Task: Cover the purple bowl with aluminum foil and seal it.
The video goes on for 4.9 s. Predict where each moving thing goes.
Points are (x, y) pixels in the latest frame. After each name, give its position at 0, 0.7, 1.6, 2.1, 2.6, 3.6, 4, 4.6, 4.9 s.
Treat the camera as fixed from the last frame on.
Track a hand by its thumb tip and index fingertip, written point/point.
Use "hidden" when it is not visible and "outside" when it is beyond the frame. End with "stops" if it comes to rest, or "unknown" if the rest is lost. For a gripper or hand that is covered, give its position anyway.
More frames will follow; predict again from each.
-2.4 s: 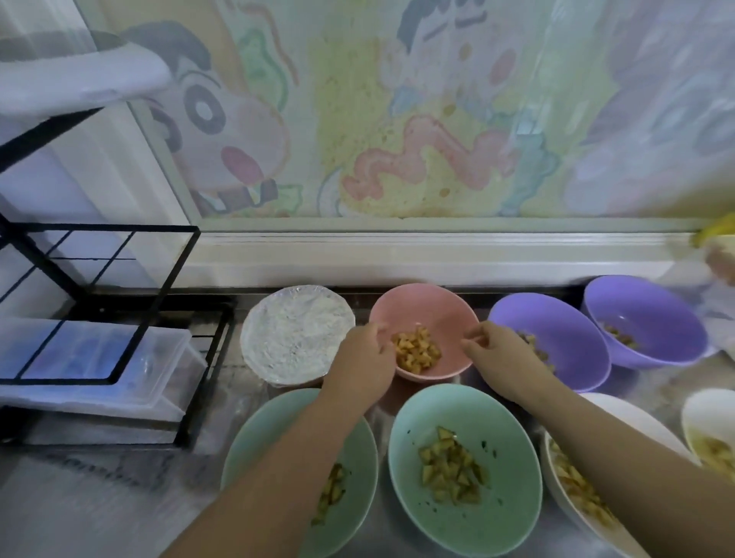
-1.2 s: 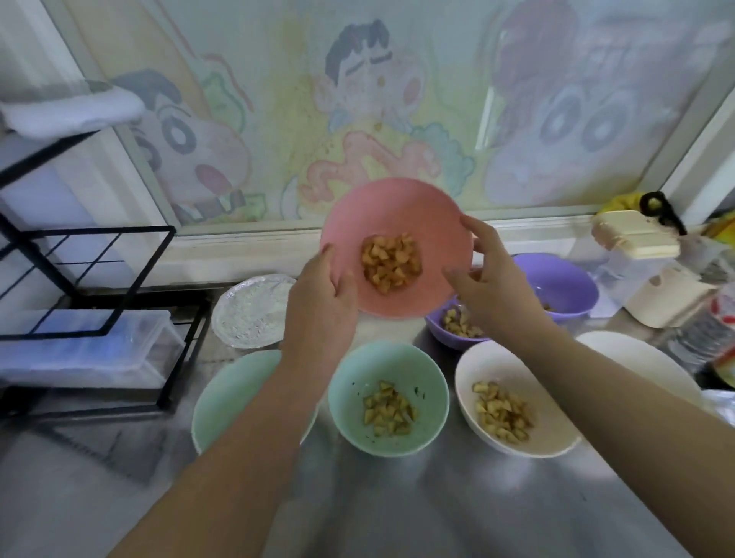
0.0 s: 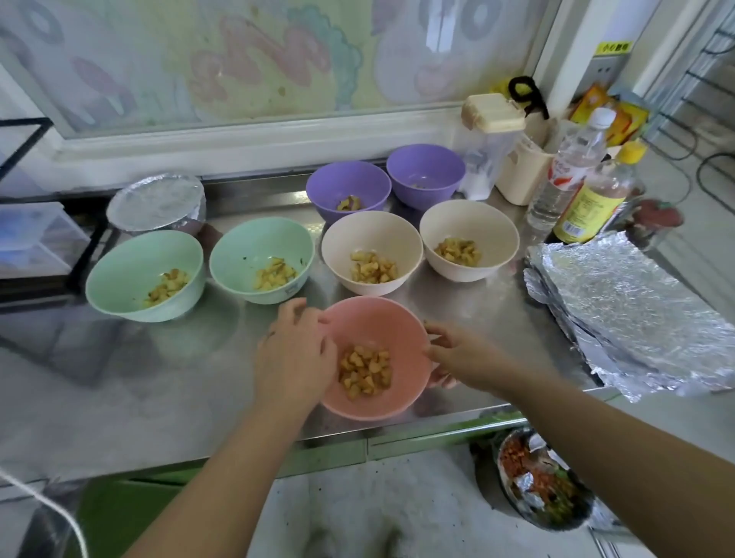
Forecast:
aluminum foil sheet: (632, 301) (653, 293) (651, 279) (734, 169) (420, 254) (369, 369) (368, 366) (371, 374) (377, 380)
left hand: (323, 331)/(323, 319) (511, 335)/(523, 331) (531, 308)/(542, 307) (572, 216)/(527, 206) (375, 250)/(376, 260) (332, 339)/(318, 288) (401, 404)/(368, 332) (403, 408)/(371, 323) (412, 400)/(375, 324)
right hand: (421, 350)/(413, 332) (616, 345)/(613, 330) (661, 304)/(663, 331) (567, 255)/(558, 263) (394, 348)/(392, 350) (398, 349)/(406, 310) (385, 364)/(384, 333) (381, 349)/(389, 302) (389, 357)/(396, 309)

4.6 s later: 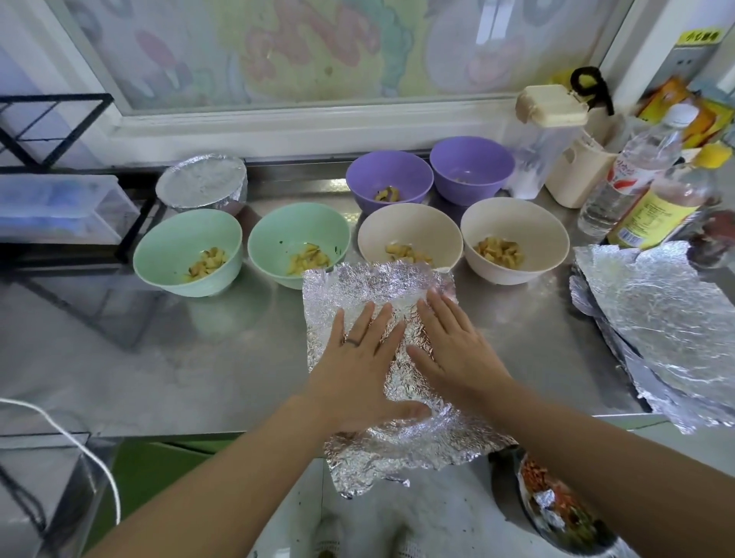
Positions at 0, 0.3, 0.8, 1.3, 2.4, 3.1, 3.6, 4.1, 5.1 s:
aluminum foil sheet: (400, 370) (405, 378) (441, 384) (441, 386) (442, 398) (443, 382) (443, 384) (440, 373) (428, 363)
left hand: (428, 409)/(401, 318) (438, 401)/(405, 319) (458, 382)/(439, 322) (444, 363)/(431, 306) (427, 341)/(416, 310) (449, 390)/(418, 312) (441, 436)/(426, 320) (435, 435)/(428, 328) (456, 394)/(387, 346)
right hand: (409, 346)/(421, 298) (418, 355)/(427, 306) (455, 354)/(450, 308) (433, 345)/(431, 300) (432, 326)/(429, 306) (445, 393)/(459, 309) (457, 445)/(452, 315) (448, 436)/(449, 326) (432, 341)/(432, 304)

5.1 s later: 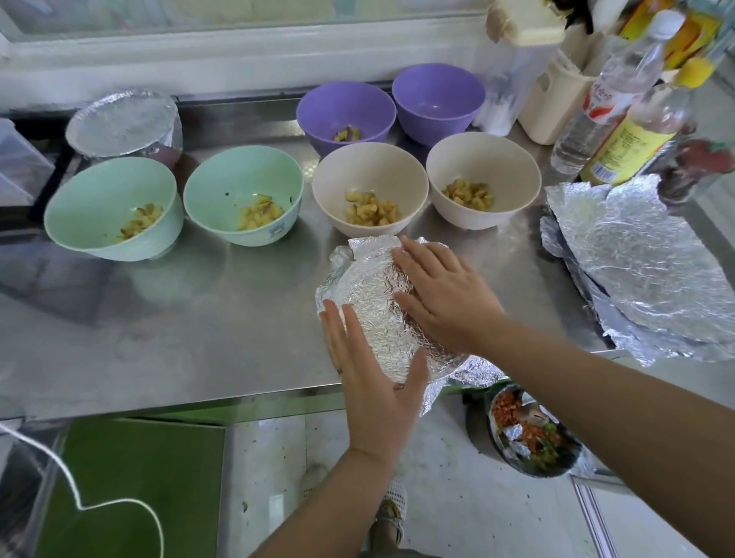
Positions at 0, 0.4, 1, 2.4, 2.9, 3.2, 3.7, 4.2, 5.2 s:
aluminum foil sheet: (393, 316) (393, 321) (396, 326) (406, 323) (404, 323) (397, 323) (396, 319) (399, 318) (403, 318)
left hand: (422, 346)/(347, 302) (369, 325)/(332, 303) (365, 260)/(377, 248) (381, 252)/(391, 237) (353, 261)/(367, 253) (322, 301)/(331, 281) (346, 268)/(361, 251) (337, 273)/(353, 253) (348, 270)/(342, 246)
right hand: (396, 293)/(398, 254) (395, 295)/(399, 254) (393, 298)/(398, 260) (468, 274)/(460, 255) (451, 281)/(435, 268) (426, 244)/(407, 251) (461, 287)/(457, 267) (472, 273)/(460, 262) (467, 288)/(482, 273)

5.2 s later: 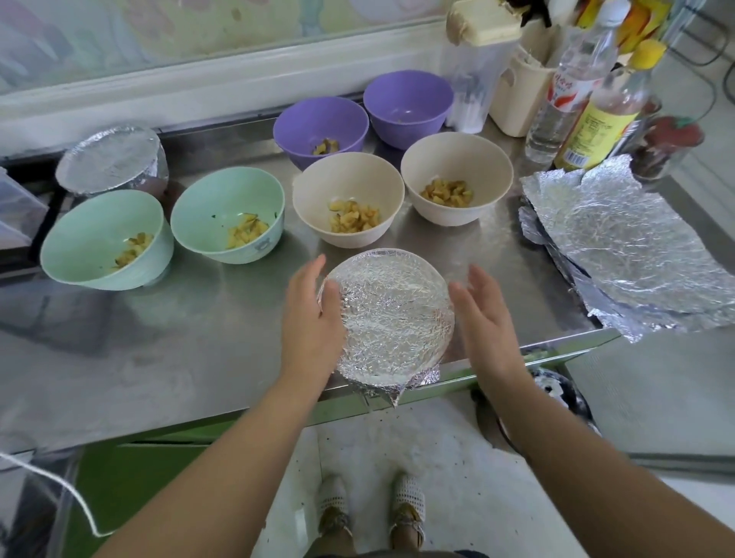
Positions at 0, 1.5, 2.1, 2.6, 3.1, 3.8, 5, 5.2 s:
aluminum foil sheet: (389, 319) (390, 315) (377, 309) (377, 305) (377, 303) (378, 299) stops
left hand: (331, 277)/(324, 255) (327, 287)/(335, 263) (362, 378)/(358, 361) (360, 364)/(352, 360) (360, 367)/(354, 358) (357, 354)/(352, 355) (354, 351)/(350, 350) (354, 351)/(350, 349)
right hand: (445, 283)/(463, 267) (447, 328)/(446, 303) (399, 369)/(403, 352) (380, 362)/(386, 360) (372, 363)/(388, 362) (362, 359)/(382, 361) (381, 350)/(387, 350) (373, 348)/(387, 346)

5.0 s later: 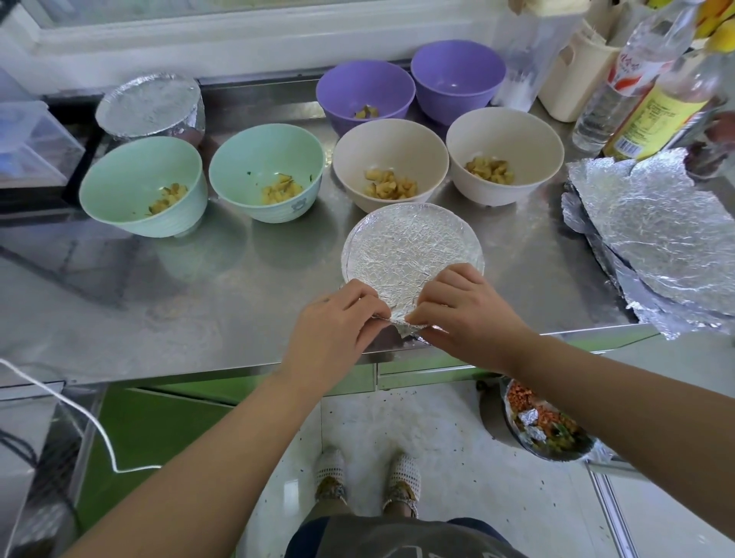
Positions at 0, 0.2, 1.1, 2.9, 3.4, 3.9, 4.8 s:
aluminum foil sheet: (412, 265) (412, 264) (412, 263) (409, 261) (403, 260) stops
left hand: (386, 317)/(381, 316) (387, 316)/(381, 315) (387, 315)/(379, 314) (387, 312)/(403, 297) unknown
right hand: (413, 319)/(418, 320) (404, 316)/(417, 317) (402, 318)/(407, 320) (411, 324)/(388, 312) (405, 324)/(384, 313) (394, 325)/(375, 303) (413, 336)/(404, 287)

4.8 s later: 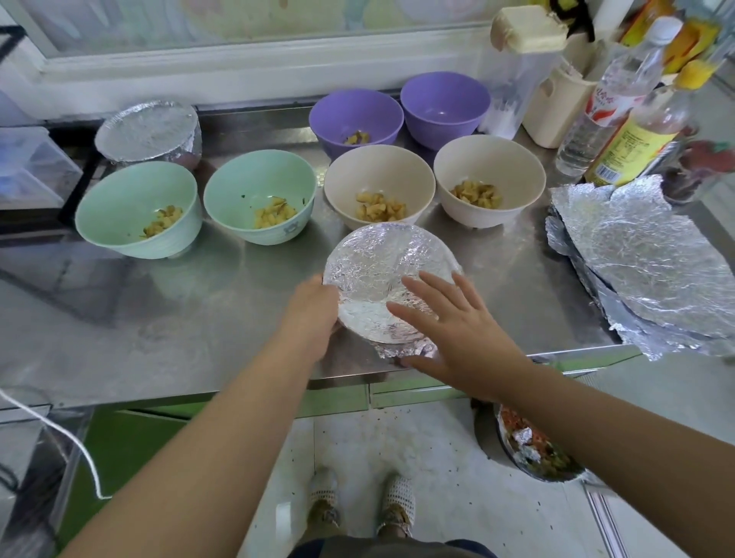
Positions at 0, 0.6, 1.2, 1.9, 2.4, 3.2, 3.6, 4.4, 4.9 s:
aluminum foil sheet: (392, 284) (399, 284) (405, 283) (406, 280) (405, 281) (396, 284) stops
left hand: (335, 303)/(352, 285) (394, 355)/(370, 337) (380, 348)/(371, 337) (374, 346)/(371, 347) (359, 311)/(388, 310) (367, 298)/(374, 292) (339, 292)/(353, 285) (401, 362)/(384, 345) (376, 346)/(377, 348)
right hand: (402, 358)/(393, 309) (392, 354)/(383, 301) (381, 351)/(370, 315) (374, 327)/(368, 330) (370, 333)/(371, 320) (415, 274)/(440, 235) (413, 284)/(435, 244) (392, 344)/(378, 325) (388, 341)/(375, 325)

